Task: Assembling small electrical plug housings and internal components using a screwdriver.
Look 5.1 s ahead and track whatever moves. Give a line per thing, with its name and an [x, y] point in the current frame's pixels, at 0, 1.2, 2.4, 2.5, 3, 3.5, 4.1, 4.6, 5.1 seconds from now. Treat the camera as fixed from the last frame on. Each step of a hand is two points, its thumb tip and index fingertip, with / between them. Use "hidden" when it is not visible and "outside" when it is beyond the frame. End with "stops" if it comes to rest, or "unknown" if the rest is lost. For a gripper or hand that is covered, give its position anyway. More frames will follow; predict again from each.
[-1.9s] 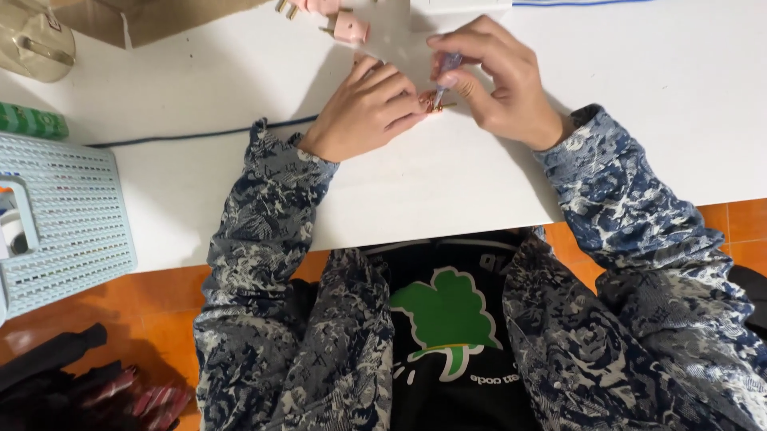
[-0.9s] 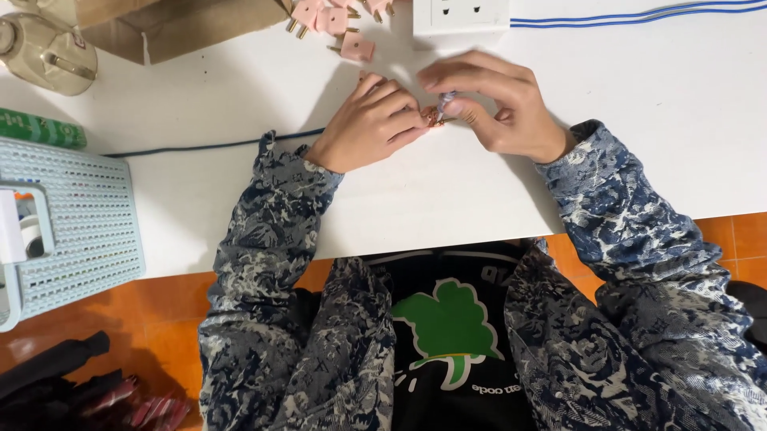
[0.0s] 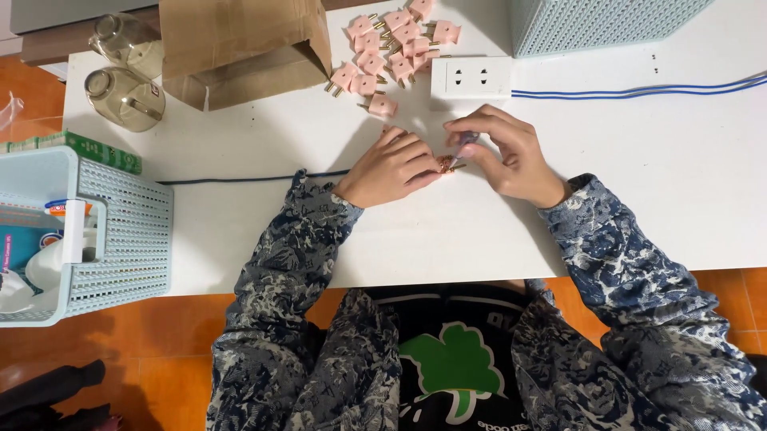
clear-handled screwdriver: [463, 145] [457, 149] [453, 156] [452, 154] [460, 148] [458, 152] [477, 131] [475, 150] [475, 155]
left hand: [439, 173]/[433, 172] [440, 172]/[433, 170] [441, 173]/[434, 171] [441, 173]/[433, 172] [441, 175]/[434, 171] [441, 176]/[435, 162] stops
right hand: [461, 147]/[449, 129] [452, 154]/[445, 133] [451, 160]/[443, 152] [454, 157]/[444, 146] [461, 146]/[445, 133] [456, 153]/[443, 134] [455, 138]/[452, 124] [447, 161]/[452, 150] [447, 164]/[466, 163]

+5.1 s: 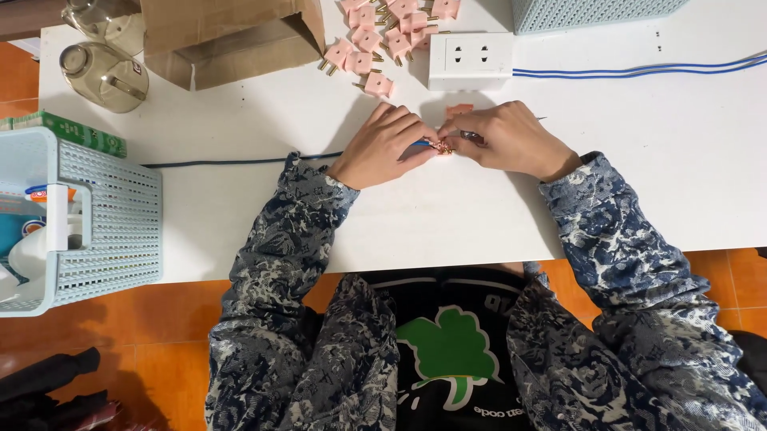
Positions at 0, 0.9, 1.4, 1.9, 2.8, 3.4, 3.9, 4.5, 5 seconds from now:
clear-handled screwdriver: [475, 136] [470, 137] [471, 138] [471, 138] [470, 138] [471, 136] [486, 89] [491, 98] [475, 108]
left hand: [436, 151]/[433, 141] [415, 137]/[431, 139] [418, 146]/[436, 139] [415, 140]/[433, 143] [396, 117]/[408, 106] [372, 124]/[378, 108] [444, 157]/[439, 134] [447, 158]/[442, 137] [453, 156]/[438, 146]
right hand: [446, 146]/[465, 145] [444, 153]/[445, 135] [444, 151]/[447, 133] [448, 156]/[453, 136] [443, 150]/[443, 131] [449, 151]/[444, 124] [479, 98]/[477, 52] [482, 103]/[483, 72] [479, 111]/[473, 80]

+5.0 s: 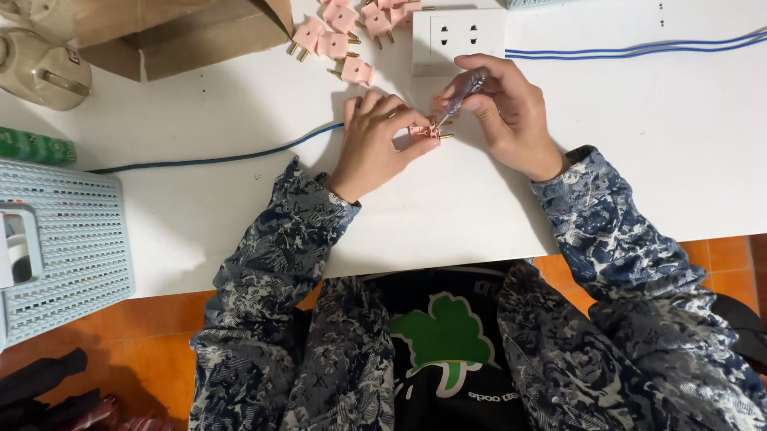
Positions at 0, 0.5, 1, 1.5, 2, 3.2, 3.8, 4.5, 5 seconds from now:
clear-handled screwdriver: [463, 96] [460, 98] [445, 110] [449, 111] [474, 90] [467, 110] [461, 117] [458, 112] [453, 117]
pink plug cover: [441, 104] [441, 104] [441, 104] [441, 104] [441, 104] [433, 118] [432, 125] [427, 123] [422, 128]
left hand: [440, 144]/[423, 134] [438, 142]/[420, 135] [438, 144]/[414, 135] [433, 145]/[419, 130] [432, 143]/[430, 117] [421, 158]/[399, 123] [415, 139]/[401, 128] [387, 115]/[376, 115] [407, 122]/[394, 119]
right hand: [467, 99]/[460, 63] [466, 106]/[453, 69] [456, 108]/[439, 81] [443, 114]/[444, 87] [449, 102]/[446, 66] [439, 134]/[437, 105] [437, 134]/[434, 115] [434, 138]/[434, 105] [432, 139]/[433, 116]

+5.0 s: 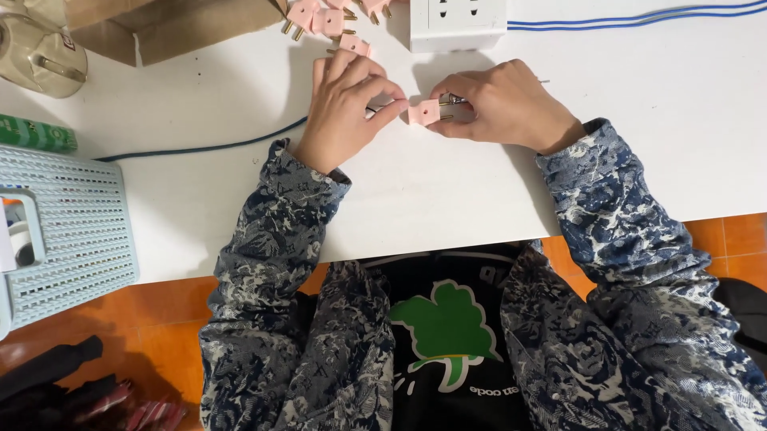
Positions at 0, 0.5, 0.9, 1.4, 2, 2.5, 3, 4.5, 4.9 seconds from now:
clear-handled screwdriver: [457, 99] [462, 95] [467, 88] [456, 100] [465, 98] [467, 91] [430, 98] hidden [471, 48]
pink plug base with brass pins: [423, 116] [426, 110] [429, 101] [426, 113] [429, 108] [427, 99] [391, 52] [400, 62] [409, 74]
pink plug cover: [425, 111] [427, 107] [430, 96] [426, 108] [429, 105] [427, 95] [389, 50] [397, 59] [407, 72]
left hand: [409, 105]/[396, 102] [411, 102]/[408, 88] [389, 98]/[371, 89] [419, 118]/[412, 102] [421, 107]/[422, 95] [410, 94]/[407, 101] [377, 61]/[373, 37] [398, 73]/[407, 59] [393, 82]/[407, 75]
right hand: [435, 123]/[437, 98] [435, 122]/[438, 93] [440, 109]/[446, 81] [430, 124]/[435, 93] [432, 120]/[435, 87] [432, 113]/[439, 79] [401, 83]/[399, 81] [416, 73]/[423, 65] [414, 75]/[450, 22]

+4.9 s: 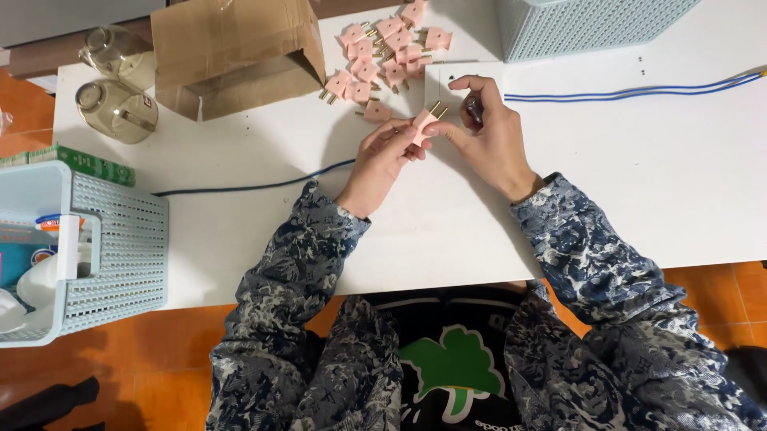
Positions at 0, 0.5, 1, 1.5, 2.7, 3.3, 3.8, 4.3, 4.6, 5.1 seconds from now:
clear-handled screwdriver: [475, 108] [474, 98] [442, 116] [427, 112] [434, 116] stops
pink plug base with brass pins: [423, 127] [385, 98] [383, 99] [386, 99] [399, 107] [402, 108] [401, 108] [397, 106] [394, 105] [390, 103]
pink plug cover: [422, 125] [386, 96] [386, 98] [388, 97] [402, 106] [404, 108] [404, 108] [400, 106] [396, 105] [393, 102]
left hand: [411, 132]/[421, 128] [367, 109]/[378, 95] [369, 100]/[374, 103] [372, 100]/[373, 106] [396, 122]/[391, 109] [398, 123]/[393, 111] [398, 122]/[393, 109] [392, 122]/[390, 107] [390, 118]/[387, 104] [382, 118]/[383, 105]
right hand: [428, 127]/[457, 89] [465, 104]/[478, 94] [442, 123]/[443, 112] [447, 121]/[441, 118] [439, 119]/[437, 116] [442, 118]/[440, 125] [432, 123]/[433, 111] [441, 117]/[439, 125] [432, 125]/[436, 119] [435, 126]/[441, 114]

